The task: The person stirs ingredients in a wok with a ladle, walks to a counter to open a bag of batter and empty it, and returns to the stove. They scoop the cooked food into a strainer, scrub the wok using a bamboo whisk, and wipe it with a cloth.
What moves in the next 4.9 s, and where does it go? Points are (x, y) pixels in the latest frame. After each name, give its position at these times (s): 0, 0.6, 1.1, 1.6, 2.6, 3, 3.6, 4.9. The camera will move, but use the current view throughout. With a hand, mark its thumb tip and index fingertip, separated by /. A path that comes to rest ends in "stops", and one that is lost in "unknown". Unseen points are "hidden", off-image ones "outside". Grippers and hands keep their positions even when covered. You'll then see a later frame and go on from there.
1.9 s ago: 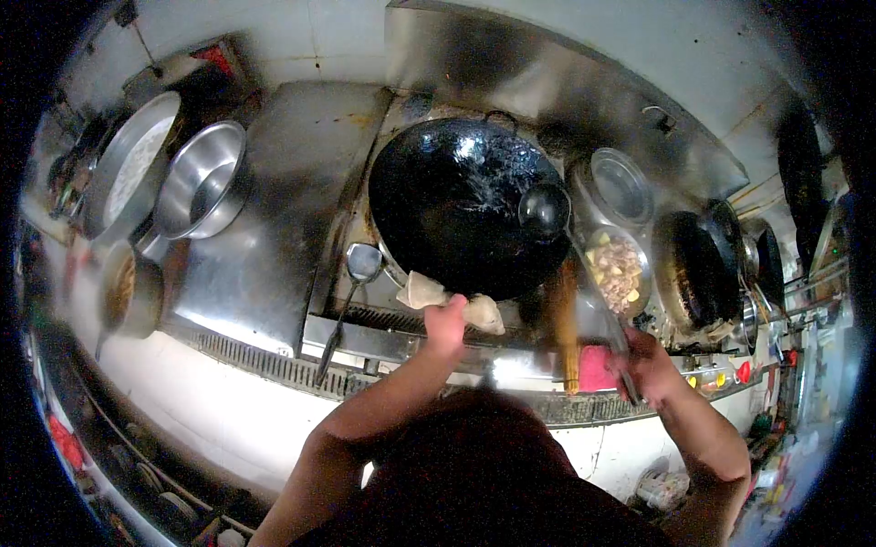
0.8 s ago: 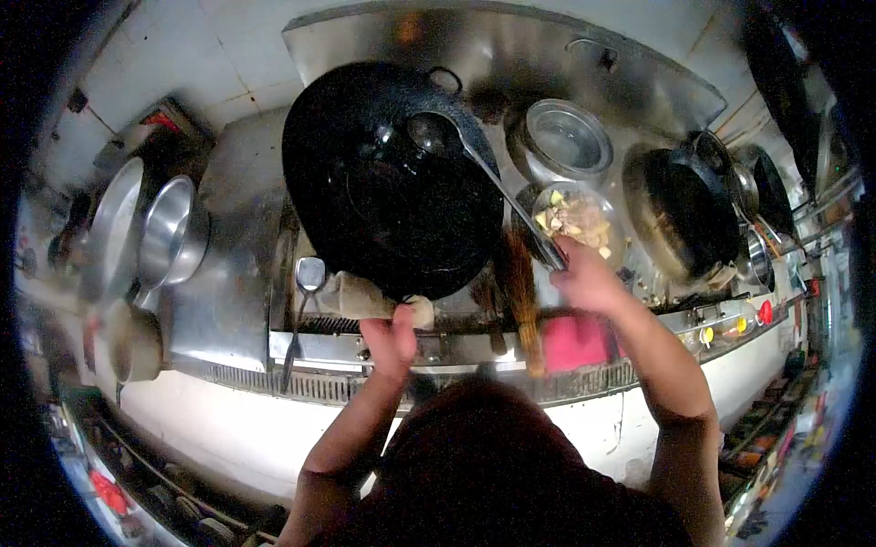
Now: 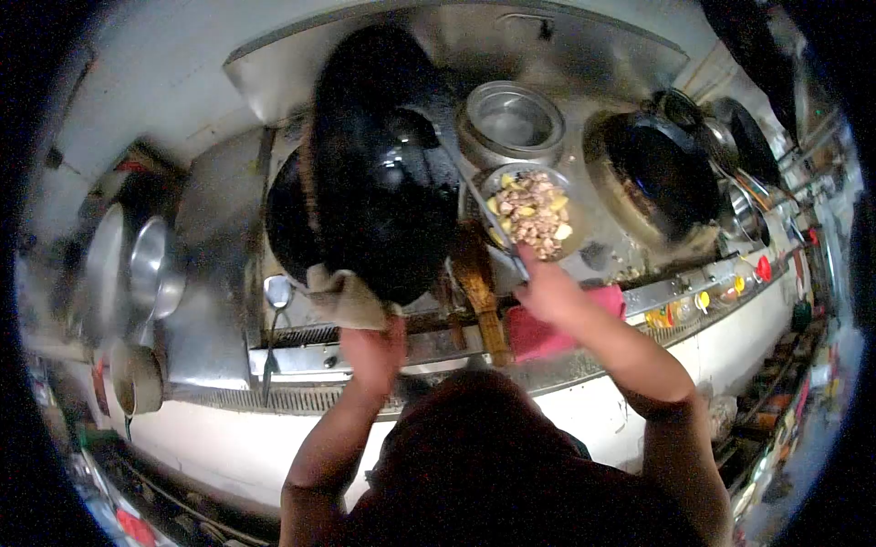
large black wok: (381, 167) (338, 213) stops
long-handled steel ladle: (468, 186) (641, 221) (626, 265) stops
beige cloth: (350, 297) (324, 318) (333, 310) stops
pink cloth: (561, 328) (561, 328) (561, 328) (561, 328) (702, 316) (610, 319) (505, 297) (412, 339)
left hand: (389, 314)/(373, 303) (307, 311)/(311, 308) (315, 303)/(321, 300) (317, 303)/(323, 301) (499, 335)/(495, 307) (599, 319)/(626, 327) (463, 268)/(478, 267) (422, 399)/(421, 379)
right hand: (524, 290)/(527, 249) (643, 308)/(656, 276) (636, 332)/(642, 324) (521, 347)/(528, 340) (737, 295)/(734, 296) (723, 281)/(682, 258) (569, 312)/(559, 298) (381, 331)/(384, 311)

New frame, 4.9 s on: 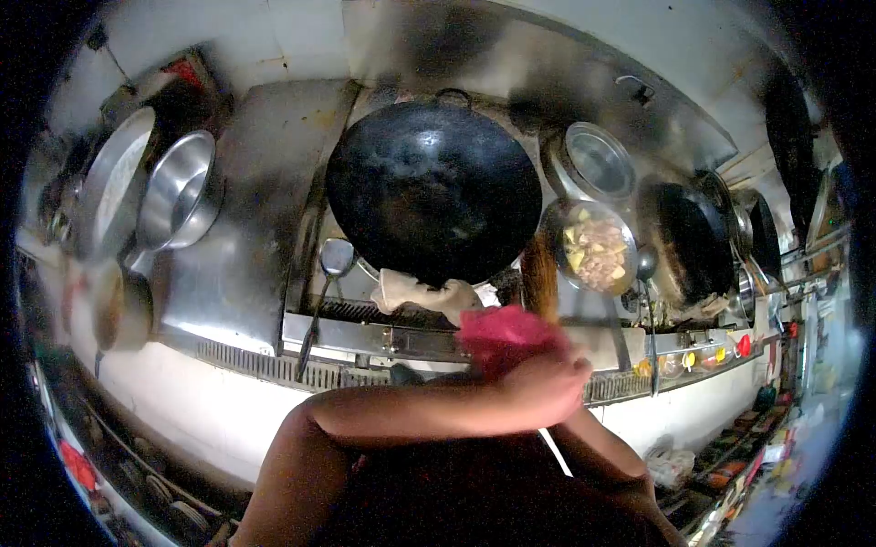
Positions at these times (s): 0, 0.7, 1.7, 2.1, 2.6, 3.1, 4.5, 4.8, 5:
pink cloth: (509, 339) (443, 244) (371, 248) (435, 176) (458, 142) (489, 214) (484, 181) (446, 276) (563, 293)
left hand: (571, 392)/(572, 375) (428, 298)/(434, 311) (417, 285)/(416, 286) stops
right hand: (531, 327)/(529, 309) (444, 248)/(443, 228) (375, 231)/(374, 223) (424, 167)/(417, 167) (447, 123)/(440, 134) (466, 199)/(454, 203) (482, 177)/(484, 184) (459, 270)/(442, 274) (550, 281)/(542, 285)

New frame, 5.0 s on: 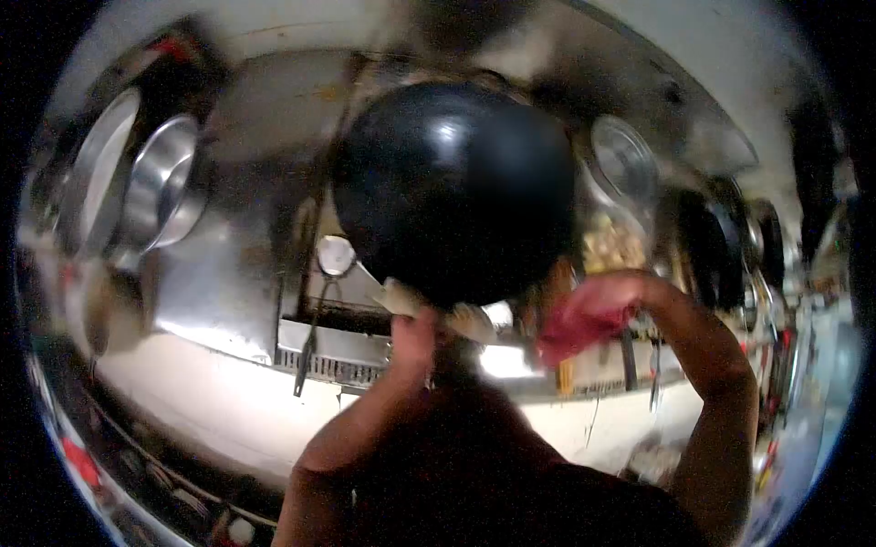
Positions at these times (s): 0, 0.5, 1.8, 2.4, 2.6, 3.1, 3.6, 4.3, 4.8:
large black wok: (453, 194) (484, 213) (528, 208) (508, 204) (515, 207) (525, 217) (518, 211) (513, 216) (481, 223)
long-handled steel ladle: (654, 349) (654, 349) (673, 321) (672, 322) (672, 323) (747, 318) (733, 305) (752, 306) (647, 299)
beige cloth: (430, 309) (448, 318) (480, 321) (462, 317) (468, 318) (474, 325) (463, 321) (454, 333) (458, 328)
pink cloth: (583, 320) (609, 363) (581, 356) stops
left hand: (428, 310)/(430, 313) (428, 309)/(427, 307) (452, 309)/(452, 300) (435, 305)/(437, 297) (439, 306)/(443, 297) (444, 308)/(453, 299) (438, 312)/(439, 295) (432, 308)/(437, 309) (444, 313)/(445, 312)
right hand: (577, 320)/(566, 319) (610, 377)/(613, 361) (648, 397)/(654, 393) (643, 392)/(648, 391) (643, 390)/(646, 389) (726, 353)/(725, 350) (723, 334)/(721, 334) (771, 339)/(770, 347) (696, 380)/(680, 372)

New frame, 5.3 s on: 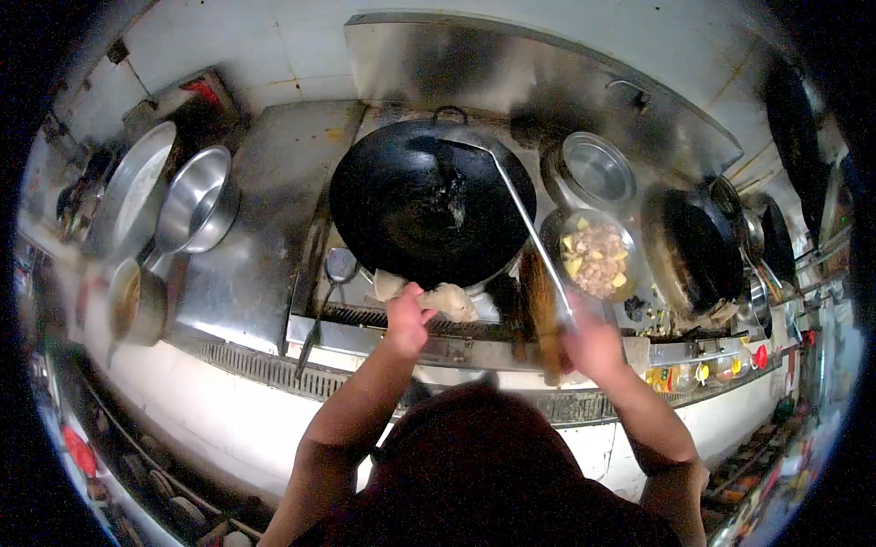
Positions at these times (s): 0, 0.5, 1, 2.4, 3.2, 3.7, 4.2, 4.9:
large black wok: (431, 204) (436, 205) (455, 201) (431, 200) stops
long-handled steel ladle: (520, 212) (540, 242) (730, 279) (745, 288) (486, 206) (468, 233) (478, 241) (520, 183)
left hand: (416, 289)/(419, 287) (411, 285)/(415, 287) (420, 285)/(427, 278) (403, 283)/(409, 284) (367, 402)/(362, 396) (339, 415)/(336, 419) (369, 447)/(364, 451) (383, 481)/(375, 481)
right hand: (568, 338)/(572, 291) (579, 312)/(567, 293) (729, 292)/(730, 272) (752, 312)/(749, 306) (528, 333)/(533, 288) (514, 346)/(522, 331) (532, 337)/(534, 334) (547, 310)/(551, 299)

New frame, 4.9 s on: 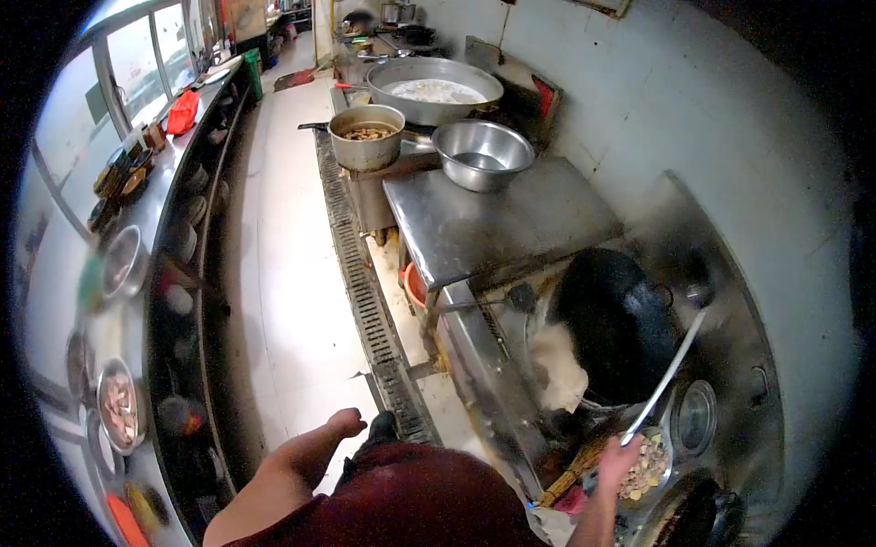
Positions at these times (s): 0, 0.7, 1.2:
long-handled steel ladle: (676, 360) (686, 368) (633, 445)
left hand: (366, 427)/(357, 420) (315, 386)/(309, 384) (367, 398)/(361, 391)
right hand: (615, 443)/(622, 440) (604, 445)/(614, 441) (585, 496)/(579, 509)

